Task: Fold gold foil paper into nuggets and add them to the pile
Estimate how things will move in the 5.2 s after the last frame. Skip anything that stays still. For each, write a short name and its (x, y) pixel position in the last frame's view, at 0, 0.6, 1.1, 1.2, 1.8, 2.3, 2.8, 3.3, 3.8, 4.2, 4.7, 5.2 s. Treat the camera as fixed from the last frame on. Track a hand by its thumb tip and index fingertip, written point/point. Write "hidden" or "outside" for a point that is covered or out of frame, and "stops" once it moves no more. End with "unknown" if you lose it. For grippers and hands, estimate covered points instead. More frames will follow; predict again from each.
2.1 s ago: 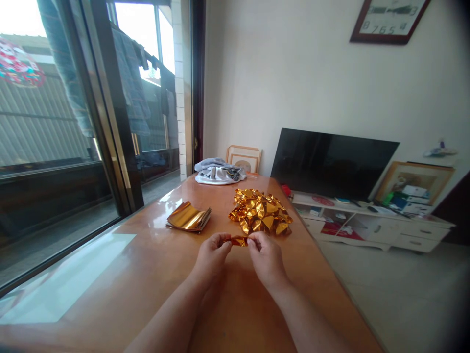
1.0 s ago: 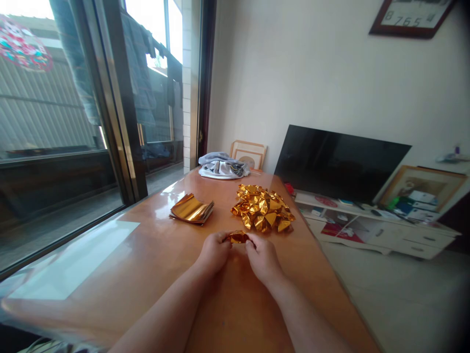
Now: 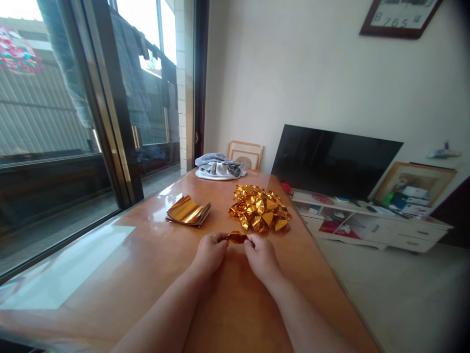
folded gold foil nugget: (236, 237) (236, 237) (238, 238) (238, 237) (232, 238) (233, 235) (234, 236) (233, 234) (234, 232) (235, 232) (234, 231) (233, 228)
left hand: (228, 245)/(235, 238) (232, 234)/(233, 236) (232, 229)/(236, 241) (233, 229)/(237, 240) (227, 225)/(232, 239) (238, 247)/(243, 235) (236, 246)/(237, 243) (236, 244)/(238, 240) (236, 241)/(239, 241) (236, 241)/(240, 238) (235, 241)/(237, 231) (226, 231)/(225, 228)
right hand: (248, 242)/(245, 250) (246, 235)/(245, 247) (248, 231)/(242, 244) (248, 231)/(243, 244) (243, 247)/(240, 235) (246, 243)/(243, 240) (245, 243)/(242, 241) (245, 244)/(241, 241) (246, 242)/(243, 244) (245, 242)/(242, 247) (244, 242)/(239, 243) (244, 238)/(239, 241)

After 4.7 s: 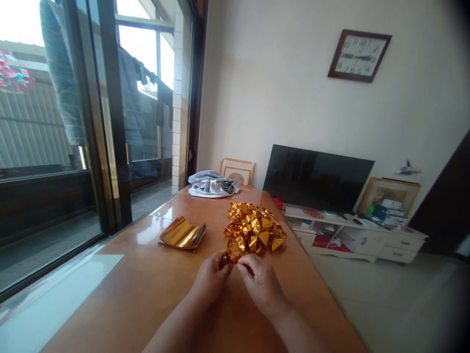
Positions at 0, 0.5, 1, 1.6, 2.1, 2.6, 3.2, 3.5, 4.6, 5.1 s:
folded gold foil nugget: (232, 255) (231, 251) (255, 222) hidden hidden hidden hidden hidden hidden hidden
gold foil sheet with white back: (181, 232) (181, 232) (181, 232) (181, 232) (181, 232) (181, 232) (179, 236) (180, 235) (183, 230) (198, 237)
left hand: (234, 265)/(236, 254) (224, 254)/(222, 251) (217, 247)/(218, 249) (219, 248)/(219, 251) (215, 246)/(216, 248) (177, 244)/(178, 244) (171, 244)/(174, 244) (174, 244)/(175, 244) (185, 239)/(187, 239) (199, 241)/(198, 242)
right hand: (243, 266)/(238, 268) (243, 263)/(239, 266) (264, 219)/(262, 221) (257, 212)/(258, 212) (255, 213)/(255, 216) (213, 231)/(214, 235) (195, 242)/(197, 246) (192, 240)/(193, 240) (197, 228)/(196, 228) (211, 259)/(206, 261)

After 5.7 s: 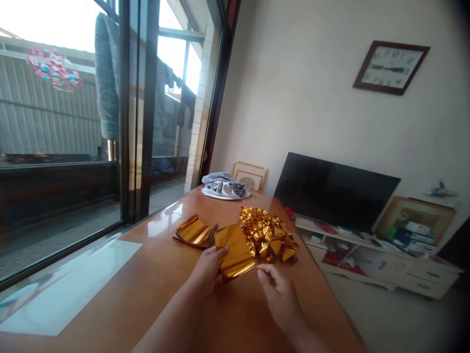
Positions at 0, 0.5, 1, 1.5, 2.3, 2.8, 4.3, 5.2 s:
gold foil sheet with white back: (235, 251) (245, 264) (249, 267) (251, 260) (266, 300) (256, 285) (245, 286) (245, 280)
left hand: (232, 249)/(232, 247) (244, 255)/(245, 256) (240, 254)/(231, 260) (245, 257)/(242, 254) (247, 325)/(256, 316) (239, 307)/(248, 306) (241, 314)/(239, 313) (244, 302)/(237, 312)
right hand: (261, 272)/(256, 270) (262, 278)/(261, 285) (266, 277)/(264, 282) (271, 268)/(266, 264) (267, 276)/(264, 273) (266, 284)/(259, 279) (263, 293)/(261, 296) (261, 297)/(260, 305)

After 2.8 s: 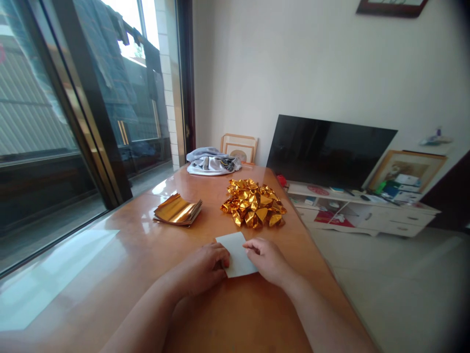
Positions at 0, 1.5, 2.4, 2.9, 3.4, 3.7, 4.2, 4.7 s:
gold foil sheet with white back: (237, 254) (226, 256) (224, 251) (226, 247) stops
left hand: (219, 276)/(228, 274) (221, 281)/(220, 281) (223, 271)/(218, 280) (216, 265)/(214, 273) (214, 267)/(213, 274) (215, 264)/(212, 271) (216, 261)/(208, 270) (215, 260)/(206, 270)
right hand: (248, 251)/(242, 248) (245, 259)/(243, 262) (242, 263)/(242, 270) (241, 262)/(243, 268) (242, 262)/(244, 268) (243, 260)/(247, 266) stops

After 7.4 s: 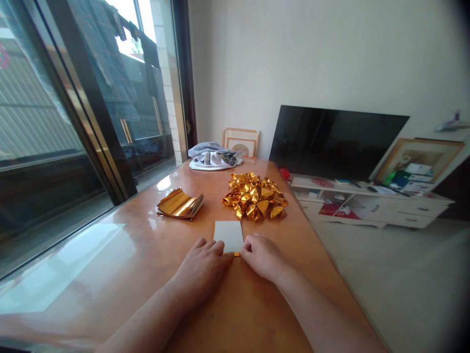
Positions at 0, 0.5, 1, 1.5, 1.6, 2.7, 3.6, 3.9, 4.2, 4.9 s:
gold foil sheet with white back: (228, 237) (229, 238) (229, 238) (229, 239) (228, 239) (228, 239) (228, 238) (227, 237) (224, 237) (218, 238)
left hand: (228, 265)/(234, 261) (227, 265)/(237, 259) (228, 266)/(236, 261) (227, 264)/(229, 264) (221, 263)/(221, 268) (204, 254)/(196, 267) (216, 250)/(216, 258) (218, 254)/(222, 251) (224, 256)/(223, 259) (219, 251)/(215, 259)
right hand: (247, 250)/(249, 253) (252, 249)/(251, 251) (258, 279)/(245, 254) (258, 274)/(247, 254) (258, 274)/(247, 254) (256, 271)/(246, 256) (234, 256)/(236, 249) (233, 249)/(232, 255) (230, 252)/(231, 258) (250, 242)/(246, 246)

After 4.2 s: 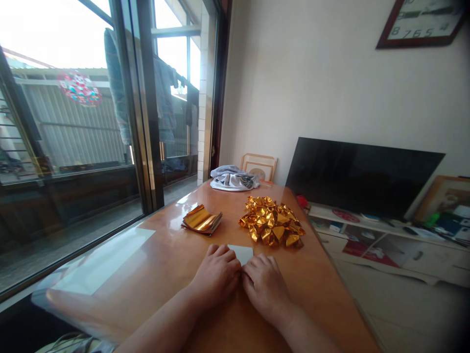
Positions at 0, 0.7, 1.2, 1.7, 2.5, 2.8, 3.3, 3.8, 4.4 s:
gold foil sheet with white back: (241, 256) (236, 256) (238, 256) (243, 256) (242, 251) (240, 248) (234, 239) (247, 258) (244, 259)
left hand: (240, 275)/(239, 278) (236, 269)/(232, 276) (237, 274)/(237, 276) (229, 266)/(229, 271) (238, 259)/(228, 271) (234, 257)/(235, 261) (226, 258)/(227, 260) (234, 277)/(237, 280) (233, 271)/(236, 272)
right hand: (245, 273)/(245, 279) (266, 266)/(261, 270) (246, 272)/(246, 279) (250, 270)/(250, 275) (246, 267)/(247, 273) (240, 275)/(243, 273) (253, 266)/(252, 255) (255, 279)/(252, 284) (257, 274)/(256, 276)

